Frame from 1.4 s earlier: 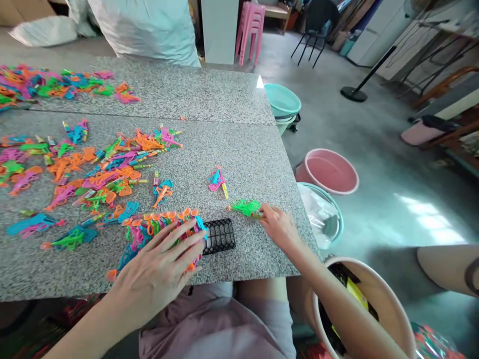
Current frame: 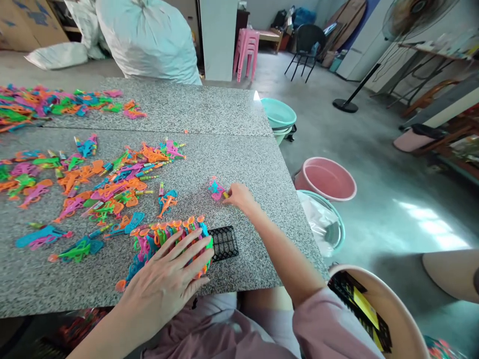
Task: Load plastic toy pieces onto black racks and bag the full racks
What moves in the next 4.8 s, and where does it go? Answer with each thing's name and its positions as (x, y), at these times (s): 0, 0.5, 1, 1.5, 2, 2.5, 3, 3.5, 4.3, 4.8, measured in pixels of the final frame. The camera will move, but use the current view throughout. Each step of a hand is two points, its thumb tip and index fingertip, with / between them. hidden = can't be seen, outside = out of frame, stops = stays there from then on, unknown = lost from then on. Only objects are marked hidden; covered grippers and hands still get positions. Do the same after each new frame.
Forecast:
black plastic rack: (204, 247) (204, 247) (204, 247) (204, 247) (204, 247) (204, 247) (204, 247) (191, 251) stops
pink and blue toy gun: (218, 190) (219, 231) (216, 232) (214, 233) (210, 230) (210, 230) (210, 230) (210, 230) hidden hidden
blue and orange toy gun: (166, 200) (166, 200) (166, 200) (166, 200) (166, 200) (215, 187) (227, 252) (217, 251) (217, 251) hidden
pink and orange toy gun: hidden hidden hidden hidden hidden (107, 223) (107, 223) (107, 223) (170, 147) (254, 219)
left hand: (210, 272)/(214, 252) (204, 268)/(215, 252) (206, 270)/(215, 256) (206, 272)/(217, 255) (212, 277)/(215, 256) (206, 268)/(216, 253) (206, 268)/(213, 250) (116, 231)/(99, 209) (162, 148)/(171, 163) (214, 287)/(225, 243)
right hand: (224, 204)/(227, 197) (213, 234)/(211, 233) (218, 234)/(215, 237) (215, 232)/(215, 235) (200, 200)/(188, 202) (220, 199)/(219, 199) (219, 258)/(217, 257) (232, 250)/(233, 242) (211, 196)/(216, 186) (239, 225)/(240, 220)

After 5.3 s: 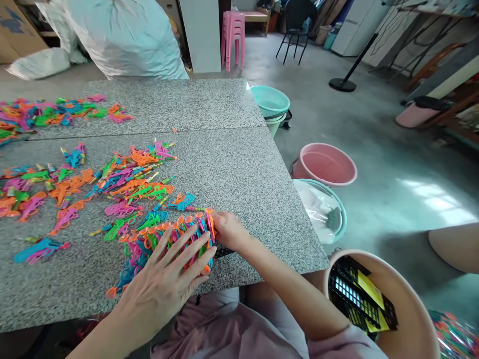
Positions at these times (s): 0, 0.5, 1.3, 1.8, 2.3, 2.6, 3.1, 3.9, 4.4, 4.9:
blue toy gun with orange piece: (180, 202) (180, 202) (227, 247) (221, 252) (218, 249) (218, 249) hidden hidden hidden hidden
blue and green toy gun: (152, 218) (152, 218) (152, 218) (152, 218) (156, 216) (186, 190) (230, 217) (207, 224) stops
green and pink toy gun: (117, 227) (117, 227) (117, 227) (117, 227) (117, 227) (117, 227) (117, 227) (117, 227) (152, 161) (252, 228)
left hand: (206, 270)/(218, 249) (213, 282)/(216, 254) (204, 267)/(215, 247) (212, 272)/(228, 251) (161, 218)/(144, 214) (185, 191)/(180, 183) (211, 277)/(221, 247) (120, 213)/(108, 215) (156, 186)/(172, 205) (217, 271)/(230, 253)
right hand: (211, 229)/(205, 224) (204, 222)/(196, 215) (217, 257)/(218, 256) (220, 255)/(211, 250) (227, 216)/(228, 213) (205, 186)/(194, 182) (221, 226)/(219, 222) (224, 225)/(222, 219) (195, 191)/(189, 182) (234, 243)/(240, 234)

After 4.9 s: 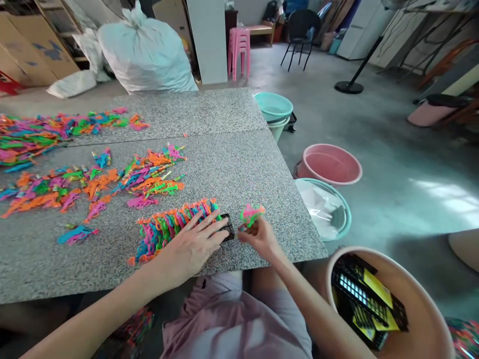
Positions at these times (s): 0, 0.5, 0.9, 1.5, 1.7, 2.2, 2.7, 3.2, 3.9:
black plastic rack: (192, 233) (192, 233) (186, 237) (182, 232) stops
green and pink toy gun: (251, 215) (233, 222) (216, 228) (216, 228) (216, 228) hidden hidden hidden hidden
orange and green toy gun: (169, 186) (169, 186) (169, 186) (199, 177) (219, 174) (225, 213) (215, 213) (216, 219) (212, 212)
orange and green toy gun: hidden hidden hidden (193, 177) (202, 175) (202, 175) (202, 175) (202, 175) (240, 217)
left hand: (220, 250)/(232, 236) (218, 242)/(233, 224) (194, 215)/(199, 187) (173, 168)/(185, 170) (189, 163)/(201, 158) (218, 243)/(222, 225) (209, 240)/(221, 229) (195, 231)/(202, 207) (209, 243)/(222, 227)
right hand: (236, 230)/(242, 223) (226, 239)/(222, 235) (230, 239)/(225, 231) (212, 182)/(204, 170) (228, 178)/(225, 178) (221, 215)/(218, 213) (219, 214)/(214, 212) (219, 211)/(211, 206) (227, 237)/(231, 230)

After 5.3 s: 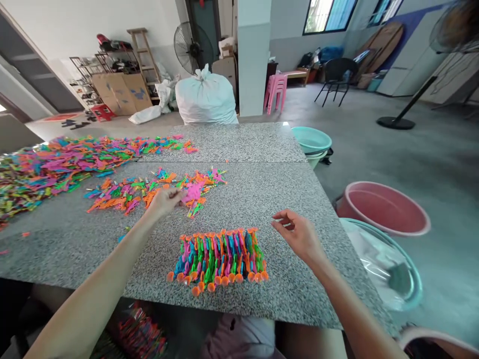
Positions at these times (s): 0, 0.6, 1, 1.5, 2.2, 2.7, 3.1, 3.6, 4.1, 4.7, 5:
pink toy gun: (192, 191) (299, 225) (268, 233) (284, 223) (271, 242) (261, 238) stops
orange toy gun: hidden hidden hidden hidden hidden hidden hidden (287, 233) (284, 262) (276, 254) (270, 259)
left hand: (193, 190)/(189, 198) (273, 277)/(274, 239) (259, 276)/(266, 258) (255, 274)/(269, 261) (254, 274)/(273, 262) (251, 273)/(257, 237) (196, 200)/(192, 197) (261, 223)/(260, 210) (259, 274)/(269, 250) (258, 270)/(271, 248) (257, 270)/(270, 246)
right hand: (272, 220)/(272, 220) (279, 235)/(281, 232) (252, 246)/(254, 245) (265, 233)/(264, 235) (254, 248)/(253, 244) (252, 247)/(248, 241) (273, 243)/(270, 239) (278, 226)/(274, 224) (271, 272)/(271, 272) (260, 267)/(263, 273) (258, 267)/(257, 267)

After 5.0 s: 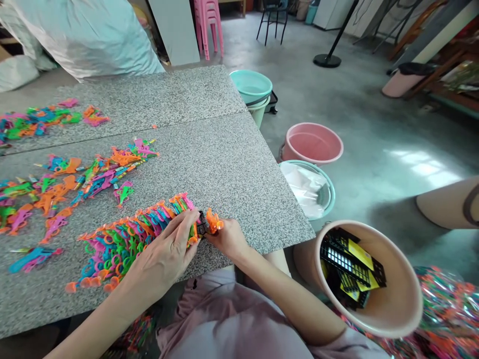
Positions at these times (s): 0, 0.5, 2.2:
orange toy gun: (214, 222) (216, 226) (194, 228)
left hand: (194, 239)/(201, 212) (194, 240)/(199, 211) (191, 237)/(191, 202)
right hand: (208, 233)/(207, 233) (209, 234)/(209, 232) (214, 201)/(213, 202)

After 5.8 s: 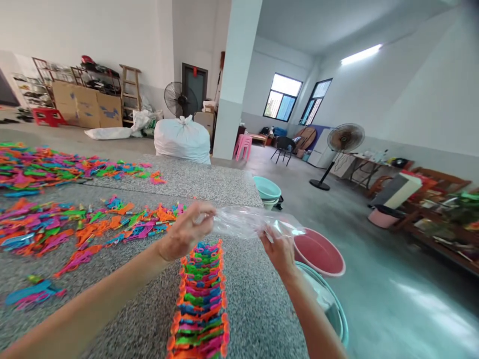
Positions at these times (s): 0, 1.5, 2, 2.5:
black plastic rack: (201, 302) hidden hidden outside
clear plastic bag: (251, 222) hidden hidden (225, 310)

